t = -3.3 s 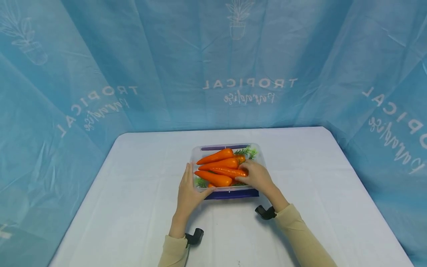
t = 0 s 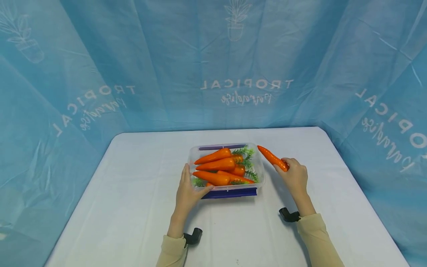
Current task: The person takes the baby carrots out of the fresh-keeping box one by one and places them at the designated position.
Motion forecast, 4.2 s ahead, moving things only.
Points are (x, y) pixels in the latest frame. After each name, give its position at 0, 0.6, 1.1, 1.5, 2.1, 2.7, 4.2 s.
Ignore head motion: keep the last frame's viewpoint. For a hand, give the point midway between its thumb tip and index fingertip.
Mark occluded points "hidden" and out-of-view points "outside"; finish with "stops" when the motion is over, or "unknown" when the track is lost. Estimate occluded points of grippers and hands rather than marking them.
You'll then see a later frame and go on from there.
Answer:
orange carrot with green leaves: (274, 159) (272, 164) (271, 167) stops
right hand: (273, 162) (271, 167) (268, 170) (267, 172) (268, 171) (270, 166) (251, 153)

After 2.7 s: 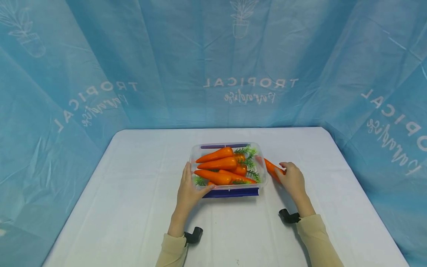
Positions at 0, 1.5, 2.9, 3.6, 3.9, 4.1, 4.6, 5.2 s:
right hand: (273, 166) (254, 153) (229, 157) (226, 160) stops

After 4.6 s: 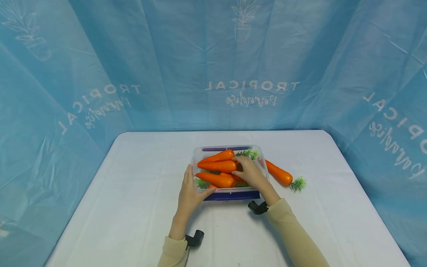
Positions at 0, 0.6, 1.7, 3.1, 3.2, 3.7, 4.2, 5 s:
orange carrot with green leaves: (220, 166) (221, 166) (225, 162) (243, 151) (245, 150) (255, 148) (267, 149) (282, 153)
right hand: (227, 165) (226, 165) (231, 162) (252, 156) (254, 156) (264, 154) (276, 155) (290, 159)

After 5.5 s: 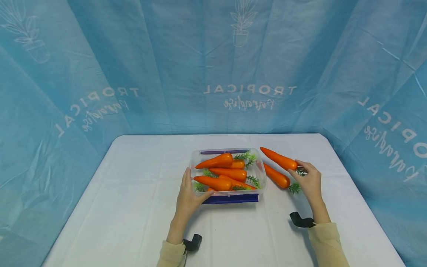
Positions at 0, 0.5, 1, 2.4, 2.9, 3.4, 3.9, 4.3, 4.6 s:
orange carrot with green leaves: (280, 159) (279, 164) (279, 166) (275, 170) stops
right hand: (287, 164) (285, 167) (284, 169) (279, 173) (279, 170) (278, 165) (269, 160) (260, 161) (255, 161)

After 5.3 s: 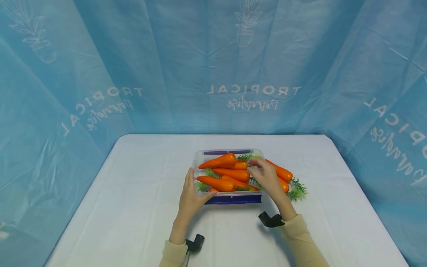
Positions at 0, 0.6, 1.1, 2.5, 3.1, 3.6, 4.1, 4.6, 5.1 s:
orange carrot with green leaves: (218, 183) (218, 183) (218, 183) (218, 183) (219, 181) (220, 176) (224, 172) (233, 167) (242, 166)
right hand: (242, 164) (230, 169) (224, 175) (222, 182) (224, 180) (226, 176) (231, 171) (240, 169) (250, 168)

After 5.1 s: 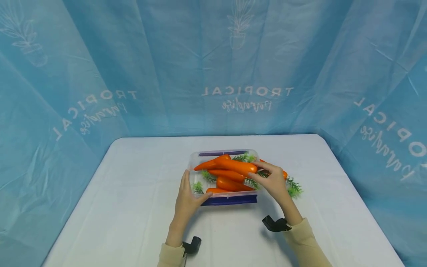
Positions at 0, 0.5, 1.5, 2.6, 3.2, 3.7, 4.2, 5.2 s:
orange carrot with green leaves: (238, 166) (252, 161) (268, 157) (279, 159) (281, 161) (281, 163) (280, 165) (278, 168)
right hand: (245, 168) (259, 164) (275, 160) (284, 161) (286, 162) (286, 164) (285, 167) (281, 171)

